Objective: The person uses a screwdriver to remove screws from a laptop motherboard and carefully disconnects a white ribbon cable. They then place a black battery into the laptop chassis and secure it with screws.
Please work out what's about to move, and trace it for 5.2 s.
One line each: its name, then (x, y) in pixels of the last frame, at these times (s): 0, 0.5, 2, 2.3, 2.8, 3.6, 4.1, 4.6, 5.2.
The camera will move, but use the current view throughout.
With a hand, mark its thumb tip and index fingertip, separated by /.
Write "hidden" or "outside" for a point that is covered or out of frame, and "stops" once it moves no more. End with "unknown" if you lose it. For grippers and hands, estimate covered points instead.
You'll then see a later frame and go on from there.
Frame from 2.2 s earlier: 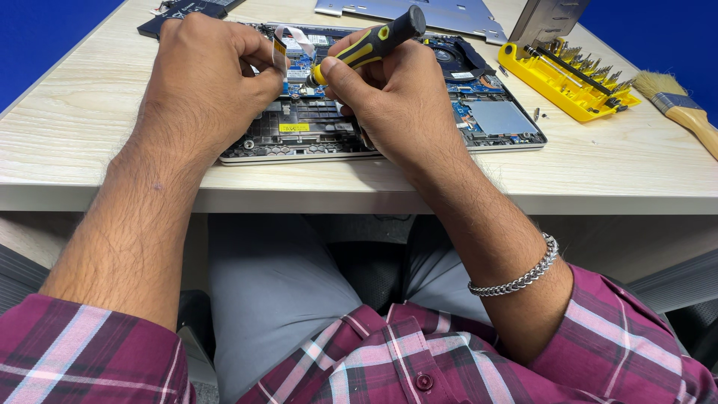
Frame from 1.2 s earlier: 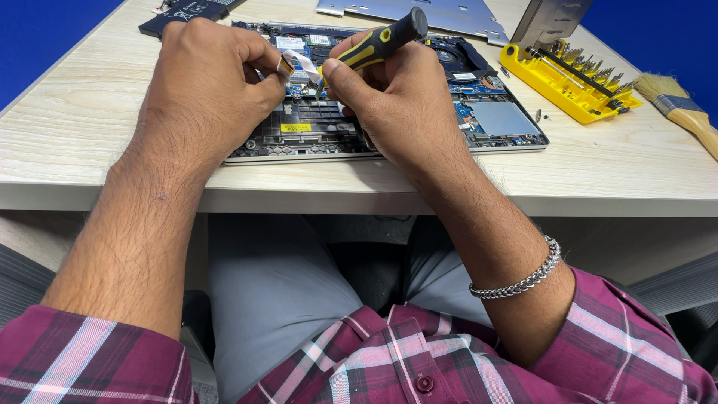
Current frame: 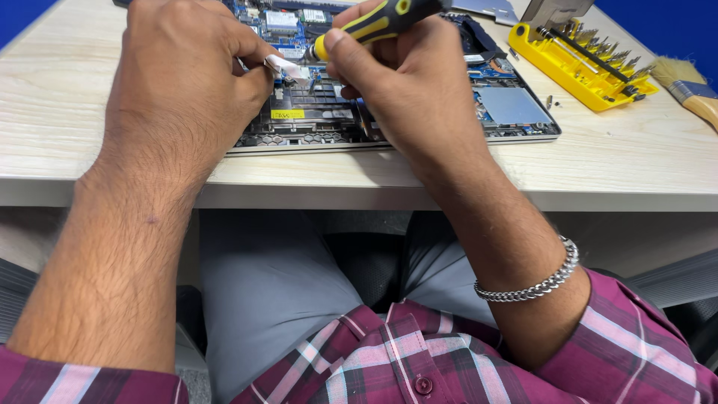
yellow and black screwdriver: (376, 21) (362, 42) (380, 55) (390, 61) (331, 72) stops
white ribbon cable with small sensor board: (285, 66) (274, 58) (268, 63) (263, 66) (257, 73) (268, 72) (277, 71) (277, 72) (255, 85)
left hand: (267, 67)/(264, 56) (272, 76)/(250, 69) (269, 81)/(244, 73) (264, 81)/(238, 74) (271, 78)/(242, 69) (267, 75)/(245, 80) (261, 71)/(248, 77) (268, 75)/(243, 81) (261, 84)/(247, 84)
right hand: (334, 41)/(335, 34) (331, 46)/(339, 36) (348, 75)/(352, 57) (399, 83)/(381, 49) (350, 74)/(348, 40) (292, 95)/(304, 85) (293, 88)/(302, 73) (292, 90)/(306, 71) (301, 96)/(289, 73)

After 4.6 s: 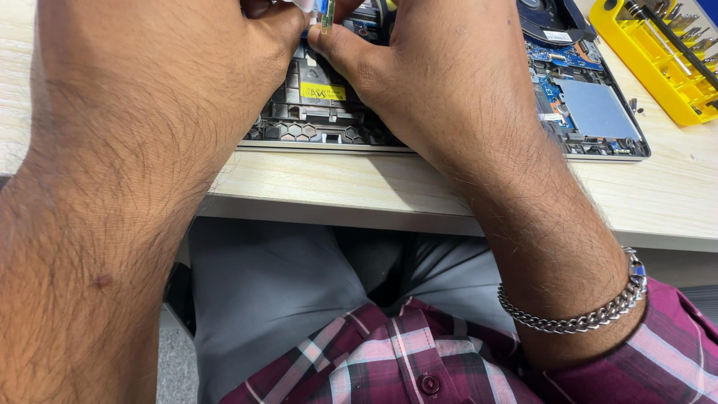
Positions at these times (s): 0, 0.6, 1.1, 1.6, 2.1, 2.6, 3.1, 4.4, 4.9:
white ribbon cable with small sensor board: (305, 6) (272, 21) (306, 109) (315, 102) (311, 99) (324, 100) (306, 109) (315, 104) (317, 108)
left hand: (291, 9)/(252, 11) (280, 22)/(258, 17) (278, 27)/(247, 30) (269, 37)/(242, 37) (186, 99)/(201, 76) (214, 71)/(217, 40) (227, 69)/(230, 33) (251, 50)/(235, 46) (267, 45)/(243, 42)
right hand: (323, 37)/(347, 11) (335, 50)/(323, 11) (388, 58)/(387, 32) (366, 57)/(359, 46) (367, 68)/(360, 48) (368, 70)/(361, 38) (352, 81)/(325, 40) (377, 70)/(348, 48) (368, 76)/(347, 58)

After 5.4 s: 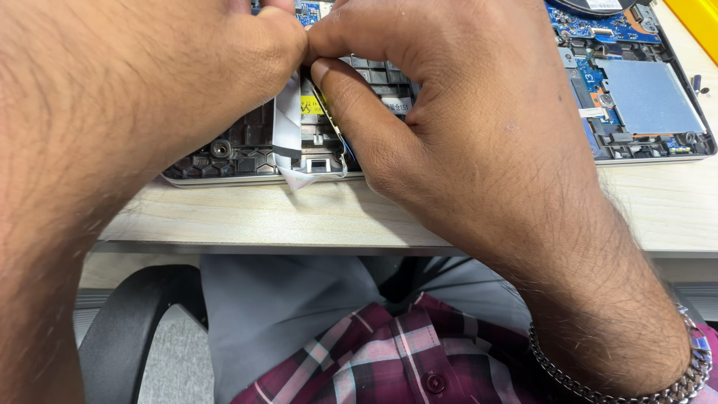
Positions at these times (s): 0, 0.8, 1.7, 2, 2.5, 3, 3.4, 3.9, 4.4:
white ribbon cable with small sensor board: (287, 139) (279, 136) (299, 141) (304, 141) (302, 142) (304, 144) (284, 143) (286, 114) (351, 14)
left hand: (279, 27)/(248, 39) (271, 43)/(235, 26) (227, 6)/outside (299, 27)/(279, 13) (238, 8)/outside (264, 17)/(247, 13) (263, 4)/outside (243, 16)/outside (255, 30)/(257, 9)
right hand: (345, 79)/(328, 60) (343, 80)/(329, 66) (348, 86)/(342, 69) (348, 90)/(338, 71) (344, 95)/(335, 76) (343, 89)/(337, 75) (386, 45)/(370, 29) (290, 195)/(318, 153) (373, 152)/(411, 158)

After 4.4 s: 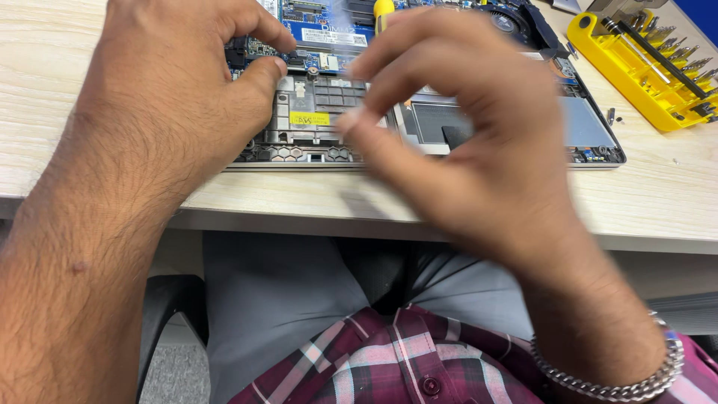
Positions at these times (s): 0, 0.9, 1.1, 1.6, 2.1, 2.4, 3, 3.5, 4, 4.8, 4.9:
white ribbon cable with small sensor board: (346, 50) (436, 51) (436, 55) (418, 73) (366, 96) (377, 122) (463, 151) (420, 150) (445, 144) (451, 145) (451, 143)
left hand: (272, 70)/(272, 57) (248, 66)/(247, 46) (247, 68)/(248, 54) (240, 35)/(212, 36) (290, 99)/(280, 67) (312, 115)/(292, 108) (387, 143)/(371, 154) (409, 147)/(402, 131) (395, 130)/(375, 126) (412, 140)/(405, 137) (409, 140)/(403, 138)
right hand: (364, 127)/(387, 129) (453, 103)/(461, 108) (450, 101)/(461, 105) (439, 110)/(453, 117) (412, 112)/(413, 98) (419, 103)/(420, 99) (425, 164)/(430, 124) (440, 161)/(438, 134) (459, 160)/(456, 137) (435, 154)/(432, 134) (432, 152)/(432, 134)

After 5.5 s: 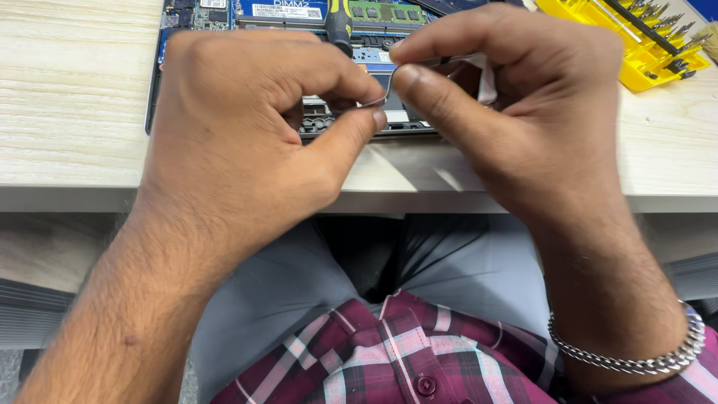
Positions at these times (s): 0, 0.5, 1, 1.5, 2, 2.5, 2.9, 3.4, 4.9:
white ribbon cable with small sensor board: (404, 67) (414, 101) (424, 83) outside (285, 19) (304, 61) (308, 71) (310, 57) (307, 89)
left hand: (381, 99)/(379, 94) (387, 121)/(384, 88) (375, 94)/(374, 66) (252, 26)/outside (224, 50)/(223, 19) (248, 76)/(247, 49) (143, 16)/outside (175, 31)/outside (255, 80)/(250, 58)
right hand: (405, 73)/(407, 54) (419, 120)/(422, 103) (432, 107)/(428, 72) (403, 21)/outside (313, 67)/(324, 11) (318, 92)/(328, 19) (352, 85)/(346, 34) (350, 63)/(343, 44) (341, 74)/(336, 51)

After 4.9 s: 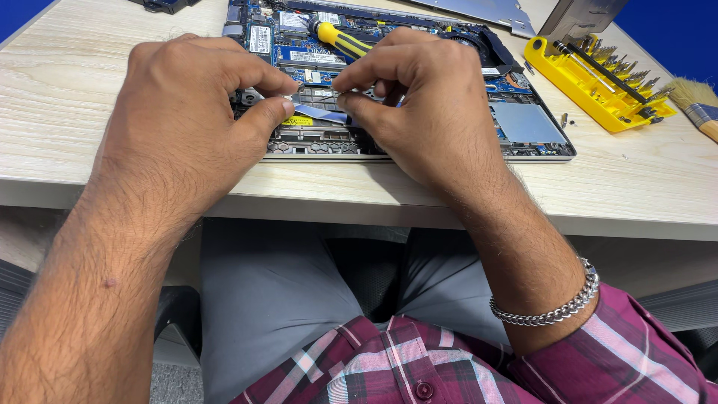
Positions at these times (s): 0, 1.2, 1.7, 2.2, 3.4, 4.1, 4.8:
white ribbon cable with small sensor board: (323, 112) (348, 114) (334, 122) (335, 82) (303, 73) (314, 88) (316, 88)
left hand: (284, 105)/(281, 90) (305, 127)/(298, 120) (292, 109)/(296, 97) (281, 80)/(285, 70) (192, 59)/(206, 51) (238, 109)/(239, 90) (238, 108)/(240, 94)
right hand: (349, 101)/(346, 84) (380, 102)/(359, 68) (382, 128)/(353, 115) (379, 92)/(378, 86) (349, 68)/(357, 68) (371, 76)/(370, 69) (367, 76)/(369, 69)

